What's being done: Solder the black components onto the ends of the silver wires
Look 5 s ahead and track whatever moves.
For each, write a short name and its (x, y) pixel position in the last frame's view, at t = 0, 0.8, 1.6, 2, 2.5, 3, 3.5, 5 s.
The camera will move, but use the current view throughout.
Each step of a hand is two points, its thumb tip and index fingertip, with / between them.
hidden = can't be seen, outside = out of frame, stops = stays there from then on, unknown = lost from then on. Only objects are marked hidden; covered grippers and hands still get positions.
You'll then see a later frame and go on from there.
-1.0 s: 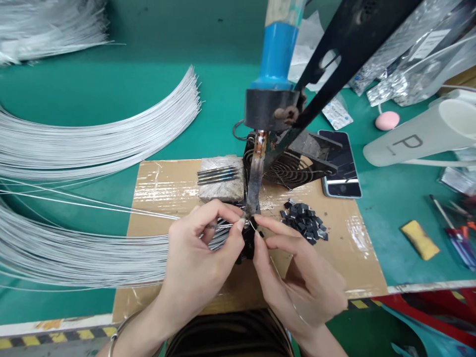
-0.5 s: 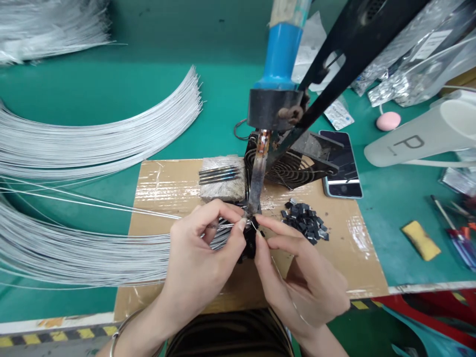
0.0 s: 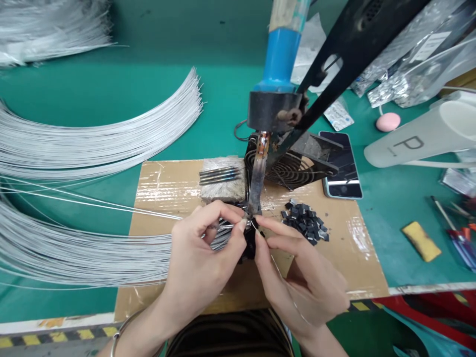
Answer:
thin solder wire: (283, 283) (284, 283) (284, 282) (285, 277) (376, 252) hidden hidden (284, 276)
small bunch of silver wires: (97, 203) (96, 202) (96, 202) (95, 209) (64, 249) hidden hidden hidden
small black component: (248, 221) (248, 222) (248, 222) (240, 225) (226, 226) hidden hidden hidden
small bunch of silver wires: hidden hidden hidden hidden hidden (107, 171) (52, 175) (67, 243)
left hand: (241, 222)/(245, 231) (240, 223)/(245, 231) (241, 223)/(245, 230) (230, 229)/(237, 236) (210, 234)/(219, 230) (166, 146)/(165, 148) (138, 137)/(135, 142) (199, 258)/(187, 275)
right hand: (261, 238)/(262, 244) (261, 237)/(261, 245) (261, 235)/(261, 243) (269, 240)/(273, 243) (413, 246)/(358, 226) (374, 239)/(343, 237) (363, 234)/(342, 239) (247, 268)/(255, 277)

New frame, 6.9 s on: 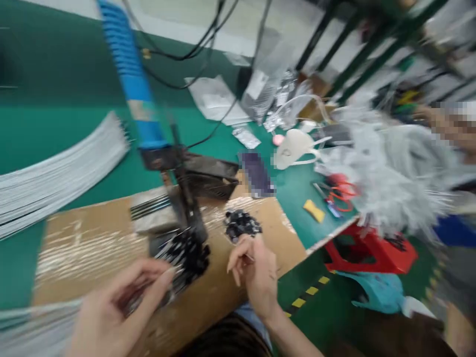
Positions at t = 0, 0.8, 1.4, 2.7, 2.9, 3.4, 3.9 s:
thin solder wire: (248, 249) (216, 269) (217, 269) (214, 263) (215, 265) stops
right hand: (252, 238)/(225, 274) (187, 273)/(179, 276) (187, 274)/(184, 282) (190, 265)/(182, 272) (189, 267)/(181, 271) (188, 272)/(181, 275) (189, 271)/(186, 277)

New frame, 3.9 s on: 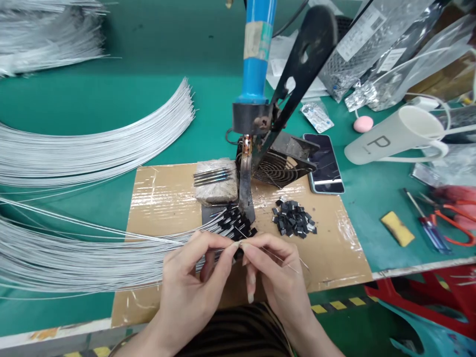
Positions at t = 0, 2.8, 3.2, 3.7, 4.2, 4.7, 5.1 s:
thin solder wire: (273, 254) (339, 267) (336, 263) (333, 257) (290, 257) (283, 256) (286, 264)
small bunch of silver wires: (93, 226) (144, 239) (106, 236) (96, 230) (107, 221) (108, 217) (108, 215)
small black component: hidden (295, 227) (291, 227) (295, 224) (241, 231) (239, 233) (238, 229)
left hand: (231, 247)/(236, 256) (219, 239)/(209, 232) (224, 239)/(220, 238) (224, 237)/(224, 242) (230, 239)/(231, 247) (232, 238)/(234, 247) (234, 231)/(234, 240)
right hand: (246, 248)/(241, 252) (301, 232)/(295, 228) (297, 234)/(291, 229) (300, 232)/(296, 227) (251, 233)/(247, 232) (246, 233)/(241, 233) (270, 237)/(261, 211)

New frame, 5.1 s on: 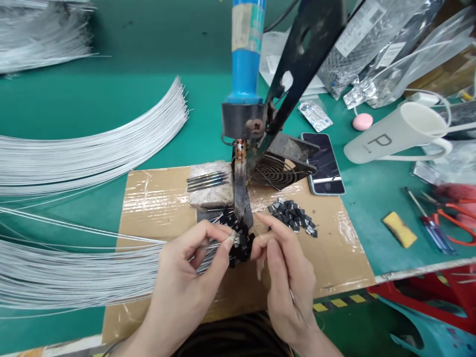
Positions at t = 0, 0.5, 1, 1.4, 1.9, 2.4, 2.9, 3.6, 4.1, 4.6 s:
small bunch of silver wires: (89, 229) (91, 225) (89, 219) (89, 219) (87, 217) (90, 219) (86, 218) (88, 218) (85, 218) (82, 219)
small black component: (235, 237) (236, 227) stops
left hand: (230, 240)/(231, 249) (230, 229)/(233, 240) (229, 224)/(230, 232) stops
right hand: (269, 244)/(259, 218) (262, 249)/(266, 262) (256, 240)/(263, 256) (258, 240)/(265, 257) (259, 240)/(265, 256) (256, 241)/(263, 255) (256, 243)/(260, 256) stops

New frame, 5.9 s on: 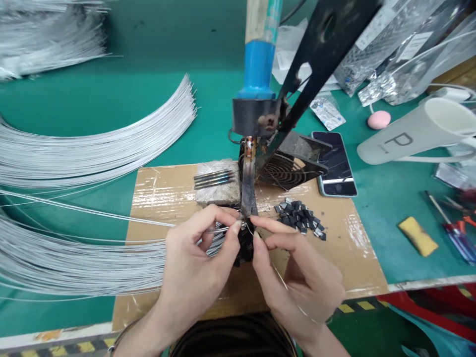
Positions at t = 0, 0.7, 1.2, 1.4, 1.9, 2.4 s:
thin solder wire: (283, 281) (283, 281) (284, 282) (284, 282) (284, 281) (298, 275)
right hand: (258, 242)/(259, 250) (259, 239)/(258, 249) (257, 239)/(258, 248) (258, 239)/(258, 248) (258, 239)/(259, 250) (270, 238)/(273, 247)

